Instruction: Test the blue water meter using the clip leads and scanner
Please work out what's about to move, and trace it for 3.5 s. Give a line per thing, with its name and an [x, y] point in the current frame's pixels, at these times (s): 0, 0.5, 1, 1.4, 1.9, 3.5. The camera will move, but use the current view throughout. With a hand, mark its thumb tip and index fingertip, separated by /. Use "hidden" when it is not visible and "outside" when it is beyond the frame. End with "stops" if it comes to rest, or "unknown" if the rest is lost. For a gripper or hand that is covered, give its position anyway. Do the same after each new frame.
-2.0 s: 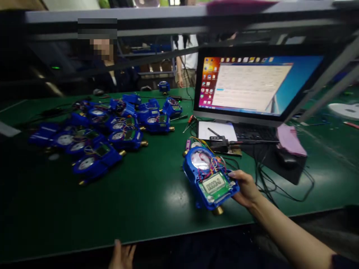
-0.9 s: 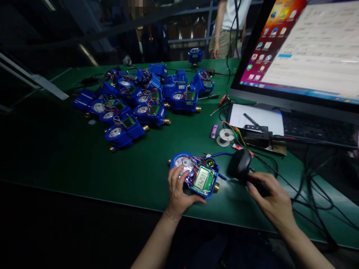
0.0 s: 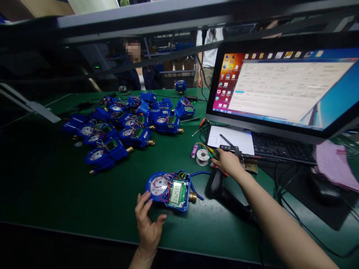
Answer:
yellow and green clip leads: [211, 152] [222, 186] [212, 224] [200, 227] [160, 241] [170, 241]
left hand: [164, 213]/[151, 201] [188, 215]/[184, 203] [201, 259]/[199, 227] [170, 217]/[172, 210] [155, 202]/[153, 204] [167, 216]/[172, 211]
right hand: [213, 158]/[216, 151] [226, 182]/[227, 187] [217, 206]/[213, 210] [216, 222]/[212, 236] outside unknown

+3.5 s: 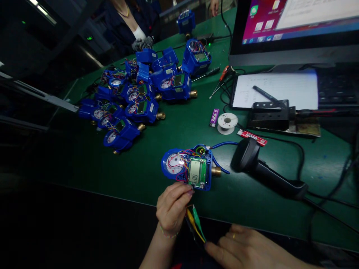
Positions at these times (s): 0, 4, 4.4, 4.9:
yellow and green clip leads: [194, 221] hidden [204, 205] [201, 206]
black barcode scanner: [264, 169] [264, 169] [268, 173] [268, 188]

